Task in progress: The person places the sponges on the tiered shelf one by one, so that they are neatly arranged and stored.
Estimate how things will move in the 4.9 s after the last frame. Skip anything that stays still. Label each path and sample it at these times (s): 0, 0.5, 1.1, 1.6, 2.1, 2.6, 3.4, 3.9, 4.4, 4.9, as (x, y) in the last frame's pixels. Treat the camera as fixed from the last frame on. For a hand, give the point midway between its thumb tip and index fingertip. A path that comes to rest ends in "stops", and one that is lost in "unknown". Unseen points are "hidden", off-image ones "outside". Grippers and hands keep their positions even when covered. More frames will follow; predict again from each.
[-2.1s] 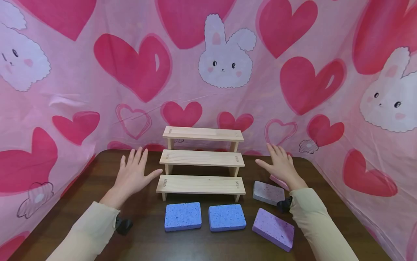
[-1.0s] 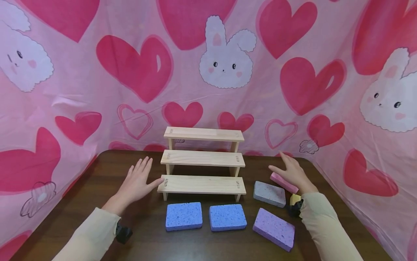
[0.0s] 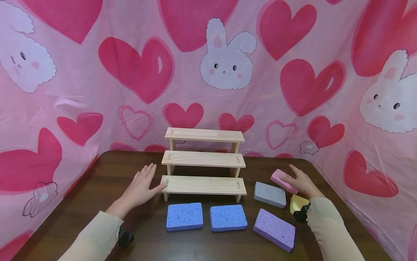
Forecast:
pink sponge: (285, 182) (285, 182) (285, 182) (285, 181) (285, 181) (285, 181) (285, 173) (281, 165) (276, 157) (269, 150)
right hand: (287, 173) (289, 176) (288, 179) (289, 182) (290, 184) (291, 184) (291, 175) (287, 167) (282, 160) (274, 152)

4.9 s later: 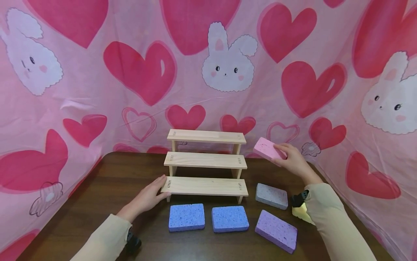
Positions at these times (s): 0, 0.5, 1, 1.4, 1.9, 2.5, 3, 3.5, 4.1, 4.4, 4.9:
pink sponge: (270, 151) (261, 145) (252, 143) (245, 142) (235, 138) (223, 136) (213, 136) (204, 137) (198, 136) stops
right hand: (275, 153) (267, 148) (256, 145) (248, 144) (238, 139) (227, 138) (217, 138) (207, 139) (201, 137) stops

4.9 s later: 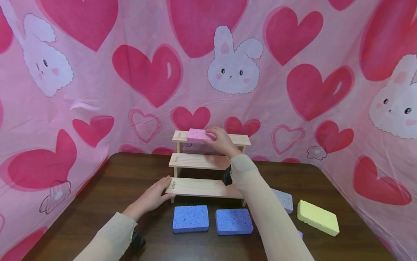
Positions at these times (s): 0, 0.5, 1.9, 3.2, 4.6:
right hand: (204, 136) (204, 137) (204, 136) (215, 137) (249, 155)

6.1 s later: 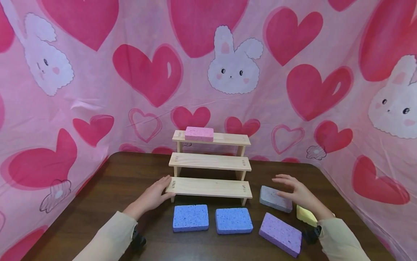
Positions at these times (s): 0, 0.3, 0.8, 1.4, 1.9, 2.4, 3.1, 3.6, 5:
grey sponge: (276, 199) (276, 199) (276, 199) (276, 199) (276, 199) (276, 198) (278, 192) (278, 183) (263, 155)
right hand: (276, 189) (278, 194) (280, 201) (280, 204) (279, 204) (280, 204) (282, 197) (283, 188) (269, 159)

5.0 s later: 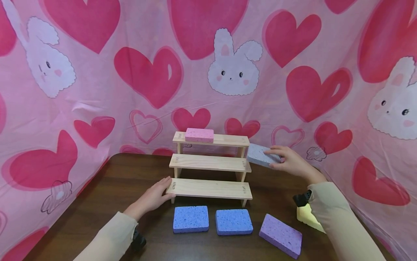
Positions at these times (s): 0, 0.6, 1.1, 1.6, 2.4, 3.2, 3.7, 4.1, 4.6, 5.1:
grey sponge: (263, 156) (251, 146) (244, 139) (238, 139) (233, 138) stops
right hand: (268, 160) (256, 149) (248, 143) (241, 141) (236, 140) (236, 140) (235, 139) (235, 139) (238, 137) (243, 136)

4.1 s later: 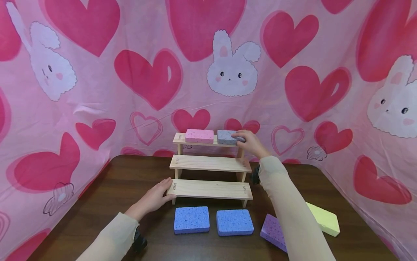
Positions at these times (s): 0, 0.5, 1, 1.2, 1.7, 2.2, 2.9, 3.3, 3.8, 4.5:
right hand: (235, 139) (238, 138) (243, 136) (245, 139) (252, 148) (268, 160) (288, 179) (301, 191) (315, 205) (316, 217)

